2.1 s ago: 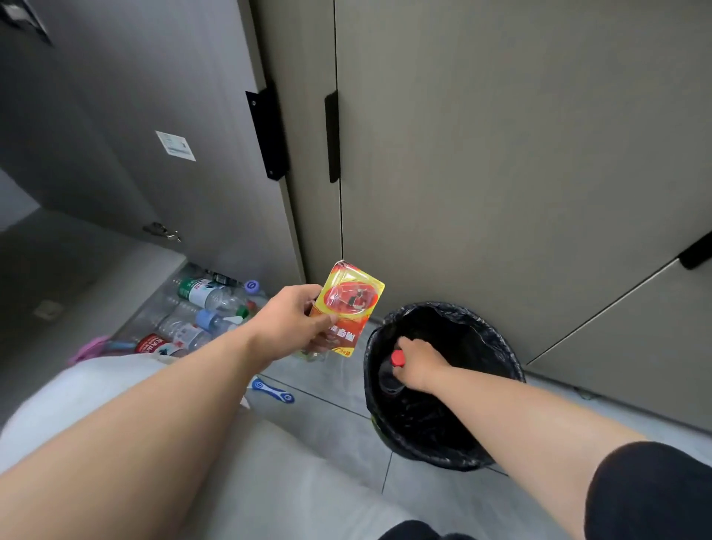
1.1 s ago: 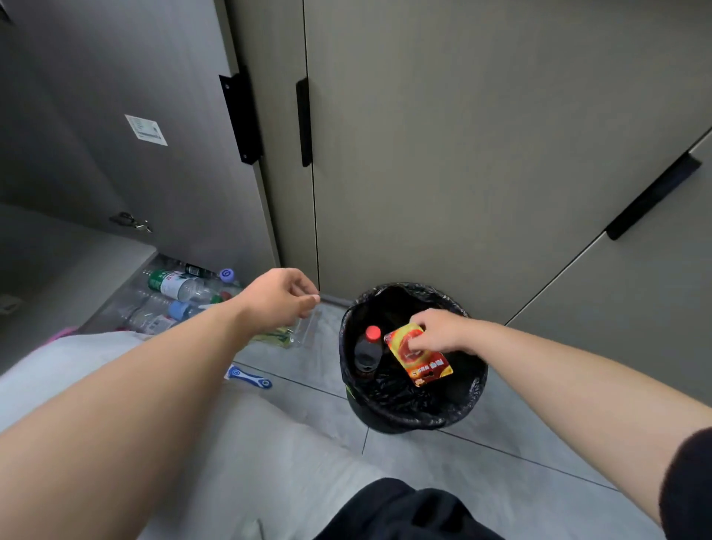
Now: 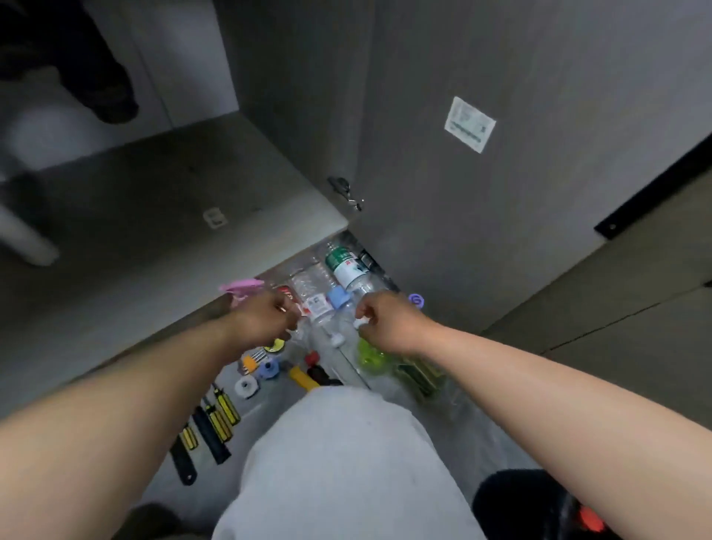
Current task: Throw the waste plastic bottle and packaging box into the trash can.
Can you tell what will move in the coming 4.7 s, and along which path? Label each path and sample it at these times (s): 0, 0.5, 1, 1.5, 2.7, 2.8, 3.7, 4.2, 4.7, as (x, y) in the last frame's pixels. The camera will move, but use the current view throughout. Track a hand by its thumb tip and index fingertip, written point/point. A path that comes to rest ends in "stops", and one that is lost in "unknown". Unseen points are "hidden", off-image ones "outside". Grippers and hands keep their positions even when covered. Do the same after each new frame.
green-cap bottle with green and white label: (352, 273) (343, 267) (288, 302) (229, 285) (710, 507) (682, 535) (664, 532) outside outside
white-cap bottle with white and orange label: (317, 305) (317, 305) (313, 301) (310, 298) outside outside outside outside outside
left hand: (291, 319)/(296, 324) (290, 322)/(295, 323) (302, 284)/(301, 282) (233, 266)/(239, 269) outside/(683, 459) outside/(667, 495) (677, 509)/(615, 480) outside/(605, 431) (632, 494)/(586, 472)
right hand: (361, 327)/(358, 317) (341, 292)/(367, 263) (295, 335)/(283, 312) (307, 319)/(327, 301) outside outside outside/(662, 518) outside/(690, 536) outside

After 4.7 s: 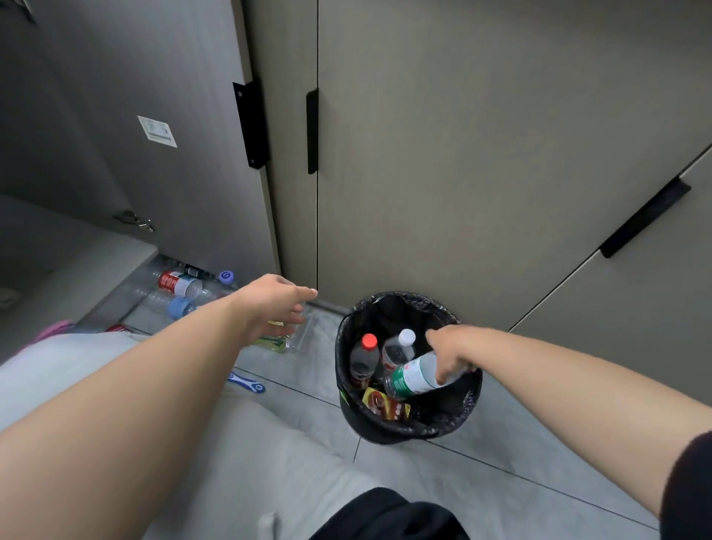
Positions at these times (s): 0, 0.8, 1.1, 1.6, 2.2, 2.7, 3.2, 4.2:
red-cap bottle with red and white label: (120, 336) (120, 336) (120, 336) (120, 336) (132, 346) (112, 364) (106, 377) (187, 279)
clear bottle with blue label: (179, 307) (179, 307) (179, 307) (179, 307) (179, 307) (179, 307) (165, 320) (251, 250)
left hand: (317, 292)/(306, 299) (309, 291)/(303, 296) (243, 248)/(238, 255) (72, 321)/(78, 328) (76, 386)/(87, 387) (121, 346)/(120, 356) (110, 361)/(117, 367) (202, 265)/(188, 277)
right hand: (441, 382)/(445, 354) (435, 360)/(427, 333) (341, 280)/(336, 279) (164, 298)/(158, 300) (140, 374)/(163, 352) (148, 360)/(158, 357) (159, 325)/(172, 321) (247, 266)/(261, 252)

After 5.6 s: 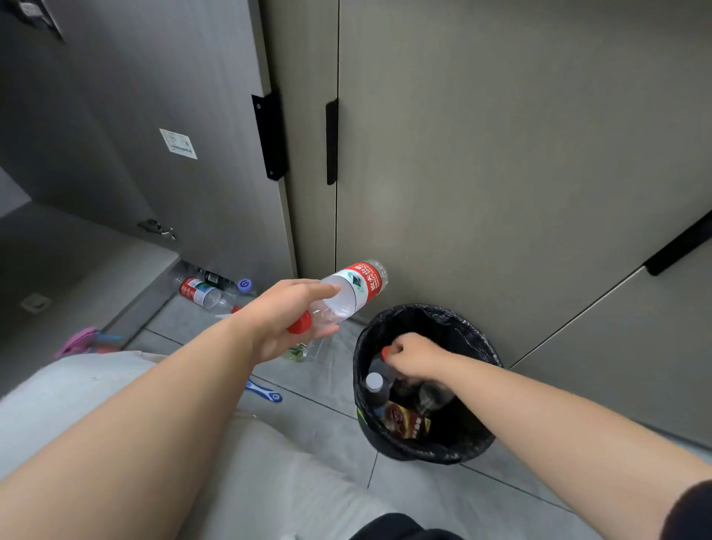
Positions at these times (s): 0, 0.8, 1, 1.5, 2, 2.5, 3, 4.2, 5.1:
red-cap bottle with red and white label: (342, 294) (470, 403) (434, 424) (417, 425) stops
red-cap bottle with red and white label: (204, 293) (204, 293) (204, 293) (204, 293) (204, 293) (199, 294) (169, 331) (159, 364) (113, 306)
white-cap bottle with dark green label: (214, 278) (214, 278) (214, 278) (214, 278) (214, 278) (214, 278) (214, 278) (195, 285) (155, 273)
left hand: (339, 292)/(340, 293) (352, 312)/(351, 315) (347, 317)/(346, 319) (327, 310)/(330, 312) (147, 279)/(152, 282) (117, 339)/(128, 340) (117, 331)/(145, 337) (149, 344)/(171, 354) (127, 296)/(136, 305)
right hand: (388, 357)/(390, 364) (461, 399)/(486, 392) (427, 428)/(444, 412) (385, 393)/(413, 401) (232, 280)/(234, 287) (187, 310)/(202, 288) (151, 340)/(171, 340) (198, 313)/(204, 272) (134, 267)/(168, 271)

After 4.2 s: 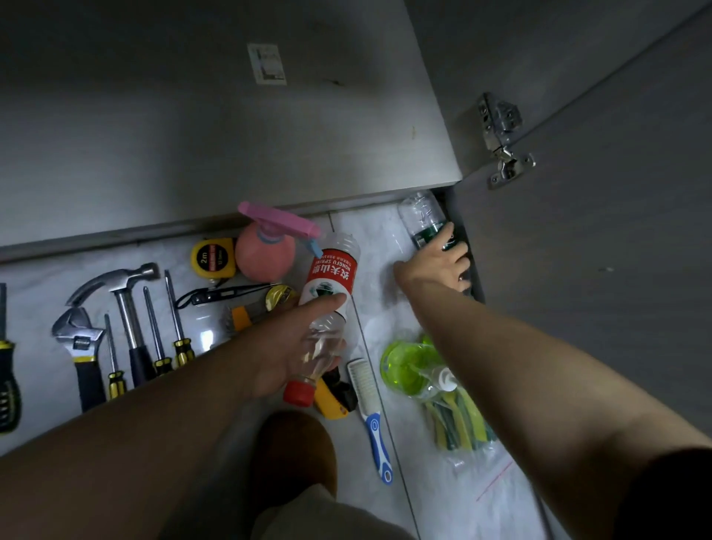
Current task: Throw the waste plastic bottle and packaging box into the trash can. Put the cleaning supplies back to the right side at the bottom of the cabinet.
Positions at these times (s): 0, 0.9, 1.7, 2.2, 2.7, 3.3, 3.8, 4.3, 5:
red-cap bottle with red and white label: (323, 312) (475, 365) hidden hidden hidden outside outside outside hidden
white-cap bottle with dark green label: (432, 234) (530, 297) outside outside outside outside outside hidden hidden
left hand: (348, 300)/(345, 315) (534, 397)/(479, 366) unknown
right hand: (396, 265)/(453, 227) (521, 253)/(510, 273) outside outside unknown

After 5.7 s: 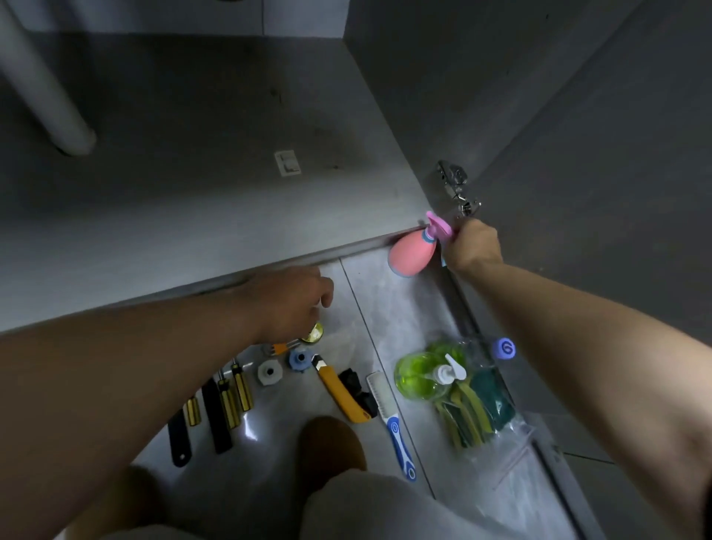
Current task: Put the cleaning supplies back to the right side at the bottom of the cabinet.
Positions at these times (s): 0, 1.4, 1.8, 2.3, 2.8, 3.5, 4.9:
pump bottle of green soap: (423, 375) (362, 291) (371, 267) (386, 259) (382, 264) stops
blue-cap bottle of green liquid: (469, 354) (460, 347) (435, 290) (444, 288) (438, 285) stops
bag of sponges: (478, 412) (478, 412) (478, 412) (478, 412) (478, 412) (473, 410) (455, 339)
blue and white brush: (392, 423) (392, 423) (392, 423) (392, 423) (392, 423) (392, 423) (371, 335)
left hand: (313, 305)/(326, 302) (392, 305)/(362, 272) (398, 278)/(376, 254) (407, 275)/(414, 245) (388, 287)/(392, 263) (398, 379)/(410, 373) (331, 395)/(354, 362)
right hand: (436, 226)/(454, 244) (490, 333)/(474, 313) (470, 284)/(457, 268) (429, 314)/(436, 278) (419, 339)/(424, 311) (484, 411)/(469, 432) (373, 364)/(385, 361)

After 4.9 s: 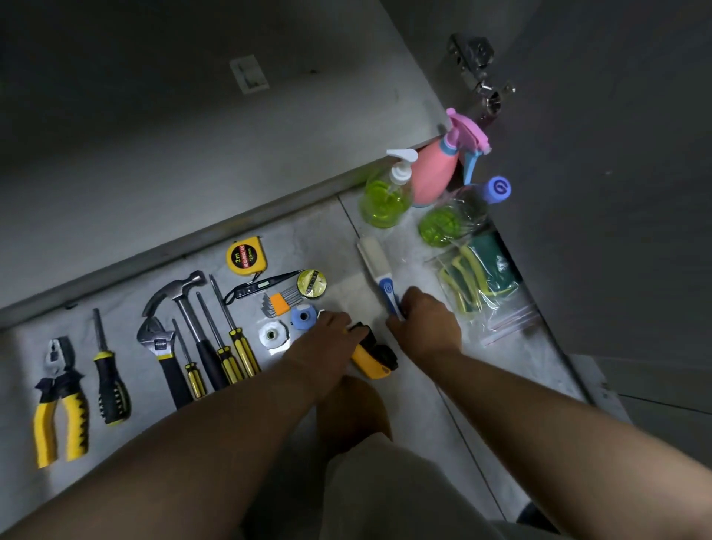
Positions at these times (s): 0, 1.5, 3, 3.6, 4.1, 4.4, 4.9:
blue and white brush: (384, 282) (355, 239) stops
black plastic connector: (378, 350) (395, 262) (392, 233) stops
yellow-labelled tape roll: (311, 283) (319, 289) (413, 266) stops
yellow utility knife: (368, 361) (368, 361) (343, 341) (350, 326) (325, 272) (308, 270) (316, 277)
black tester pen: (261, 285) (261, 285) (273, 283) (271, 280) (265, 281) (288, 268) (387, 304)
left hand: (343, 354)/(366, 314) (307, 303)/(318, 266) (265, 318)/(267, 290) (236, 302)/(246, 280) (255, 306)/(250, 303) (285, 302)/(281, 292) (312, 336)/(317, 304)
right hand: (388, 315)/(402, 310) (401, 258)/(402, 249) (350, 366)/(360, 350) (349, 348)/(360, 328) (330, 294)/(342, 284) (311, 272)/(318, 281) (387, 327)/(396, 334)

